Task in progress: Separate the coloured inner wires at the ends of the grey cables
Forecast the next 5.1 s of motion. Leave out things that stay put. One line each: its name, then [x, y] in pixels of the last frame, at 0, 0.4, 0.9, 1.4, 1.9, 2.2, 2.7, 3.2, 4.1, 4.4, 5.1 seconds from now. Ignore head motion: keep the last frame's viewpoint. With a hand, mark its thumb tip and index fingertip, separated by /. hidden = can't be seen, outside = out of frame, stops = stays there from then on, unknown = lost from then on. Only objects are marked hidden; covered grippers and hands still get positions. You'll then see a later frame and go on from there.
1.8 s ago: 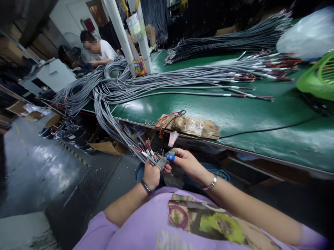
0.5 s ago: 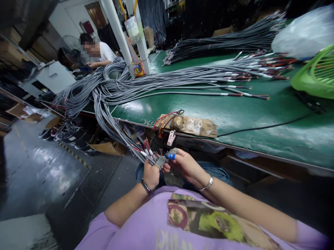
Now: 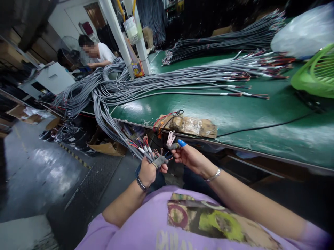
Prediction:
left hand: [165, 156]/[165, 162] [168, 159]/[168, 166] [167, 154]/[167, 159] [170, 150]/[169, 154] [170, 153]/[169, 158] [168, 154]/[169, 159] [169, 150]/[170, 156] [169, 150]/[170, 157] [168, 148]/[169, 154] [169, 150]/[170, 156] [166, 149]/[167, 154]
right hand: [176, 142]/[173, 149] [167, 155]/[171, 157] [173, 137]/[171, 144] [176, 132]/[170, 140] [178, 132]/[170, 141] [173, 137]/[170, 141] [177, 133]/[169, 142] [179, 130]/[168, 138] [174, 135]/[168, 140] [176, 134]/[171, 140] [176, 135]/[171, 142]

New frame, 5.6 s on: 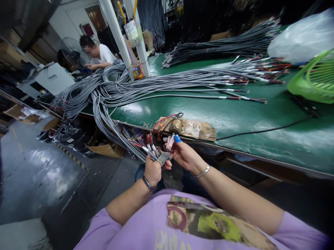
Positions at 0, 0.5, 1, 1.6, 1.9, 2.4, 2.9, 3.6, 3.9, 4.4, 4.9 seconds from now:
left hand: [168, 151]/[168, 158] [175, 163]/[172, 169] [169, 159]/[169, 166] [165, 157]/[166, 162] [167, 159]/[167, 165] [163, 158]/[166, 163] [167, 150]/[168, 155] [167, 152]/[168, 158] [165, 154]/[166, 159] [164, 149]/[166, 153] [165, 149]/[166, 155]
right hand: [175, 134]/[169, 143] [167, 158]/[168, 160] [172, 161]/[174, 161] [170, 154]/[174, 158] [166, 154]/[168, 157] [176, 142]/[174, 147] [177, 136]/[171, 147] [178, 132]/[169, 142] [176, 135]/[170, 143] [173, 137]/[169, 142] [174, 134]/[167, 140]

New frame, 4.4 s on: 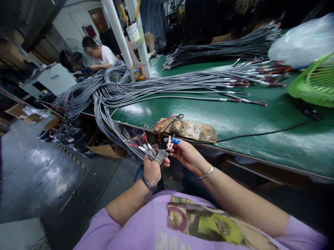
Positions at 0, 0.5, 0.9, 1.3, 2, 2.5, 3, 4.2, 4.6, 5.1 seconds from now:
bunch of grey cables with coloured wire ends: [122, 141] [123, 141] [122, 141] [120, 144] [120, 154] [112, 147] [119, 148] [124, 144] stops
left hand: [165, 150]/[166, 154] [166, 150]/[167, 156] [165, 151]/[166, 157] [161, 157]/[166, 160] [172, 181]/[174, 172] [145, 171]/[150, 170] [171, 165]/[172, 167] [163, 162]/[165, 170] [166, 162]/[165, 171] [166, 163]/[167, 172]
right hand: [173, 138]/[170, 144] [175, 135]/[168, 142] [179, 136]/[169, 145] [182, 144]/[174, 151] [167, 172]/[166, 170] [171, 171]/[172, 170] [167, 175]/[169, 176] [170, 164]/[172, 167] [167, 162]/[166, 161] [167, 160]/[169, 163]

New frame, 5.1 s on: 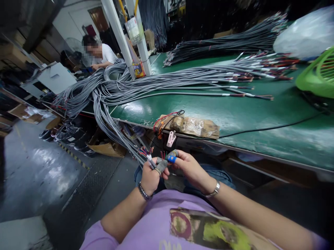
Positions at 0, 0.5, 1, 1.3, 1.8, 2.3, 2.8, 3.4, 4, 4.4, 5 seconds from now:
left hand: [166, 160]/[167, 170] [168, 162]/[168, 172] [167, 158]/[164, 165] [167, 154]/[165, 160] [171, 153]/[168, 159] [169, 156]/[166, 163] [171, 152]/[168, 159] [169, 155]/[167, 162] [171, 153]/[169, 160] stops
right hand: [167, 157]/[169, 160] [165, 157]/[167, 161] [176, 137]/[171, 144] [175, 134]/[172, 144] [176, 130]/[170, 139] [173, 136]/[170, 141] [174, 131]/[168, 140] [179, 130]/[170, 139] [174, 134]/[169, 141] [177, 132]/[169, 143] [174, 130]/[169, 138]

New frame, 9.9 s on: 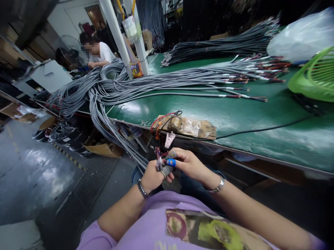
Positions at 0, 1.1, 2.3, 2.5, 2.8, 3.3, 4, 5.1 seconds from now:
left hand: [175, 165]/[172, 173] [169, 159]/[168, 167] [164, 159]/[165, 166] [164, 160]/[165, 166] [162, 158]/[162, 163] [164, 154]/[163, 160] [167, 153]/[165, 160] [166, 153]/[166, 158]
right hand: [167, 161]/[168, 164] [163, 155]/[166, 158] [163, 157]/[166, 158] [164, 156]/[167, 159] [168, 152]/[168, 156] [172, 135]/[168, 143] [174, 131]/[166, 139] [172, 132]/[167, 138]

